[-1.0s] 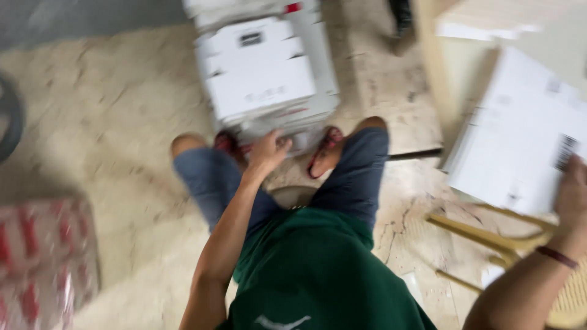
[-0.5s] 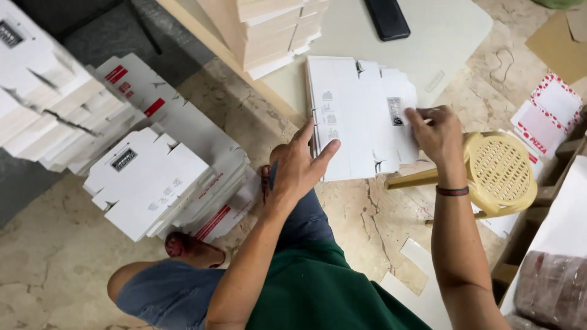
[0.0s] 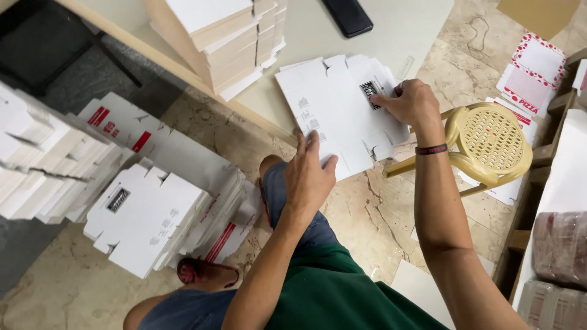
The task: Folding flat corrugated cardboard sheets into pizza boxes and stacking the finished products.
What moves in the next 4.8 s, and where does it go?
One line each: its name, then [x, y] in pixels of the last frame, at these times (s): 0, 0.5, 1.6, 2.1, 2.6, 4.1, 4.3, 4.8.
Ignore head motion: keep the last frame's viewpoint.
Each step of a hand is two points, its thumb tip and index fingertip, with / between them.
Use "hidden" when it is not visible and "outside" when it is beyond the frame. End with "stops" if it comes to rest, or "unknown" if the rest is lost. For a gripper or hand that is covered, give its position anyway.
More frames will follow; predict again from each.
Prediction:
bundle of flat white cardboard box blanks: [341, 115] [350, 105] [365, 80] [350, 98] [269, 164] [220, 319] [223, 323] [223, 324]
left hand: [336, 159]/[314, 133] [338, 148]/[310, 129] [310, 125]/[287, 90] [314, 125]/[298, 101] [212, 228]/[194, 173] [123, 321]/[153, 314] outside outside
right hand: [375, 101]/[396, 96] [385, 74]/[385, 83] [420, 66]/[442, 25] unknown

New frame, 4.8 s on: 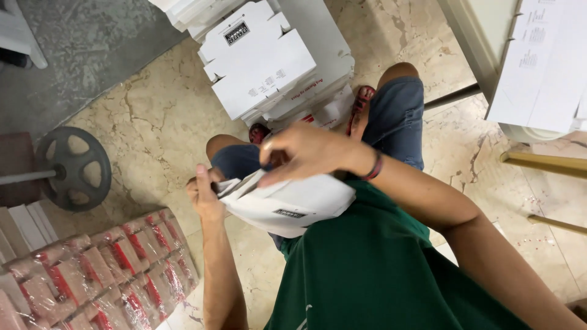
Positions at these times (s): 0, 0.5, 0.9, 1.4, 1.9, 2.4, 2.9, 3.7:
bundle of flat white cardboard box blanks: [286, 200] [277, 228] [274, 243] [271, 221] [251, 201] stops
left hand: [199, 168]/[222, 188] [185, 211]/[222, 228] [184, 232]/[221, 245] [179, 216]/[212, 233] [175, 187]/[196, 204] [174, 198]/[197, 213] stops
right hand: [262, 191]/[272, 168] [319, 221]/[300, 213] [321, 232]/[299, 222] [306, 198]/[286, 185] [258, 199]/[245, 178] [261, 196]/[251, 186] [265, 198]/[253, 190] [264, 191]/[256, 187]

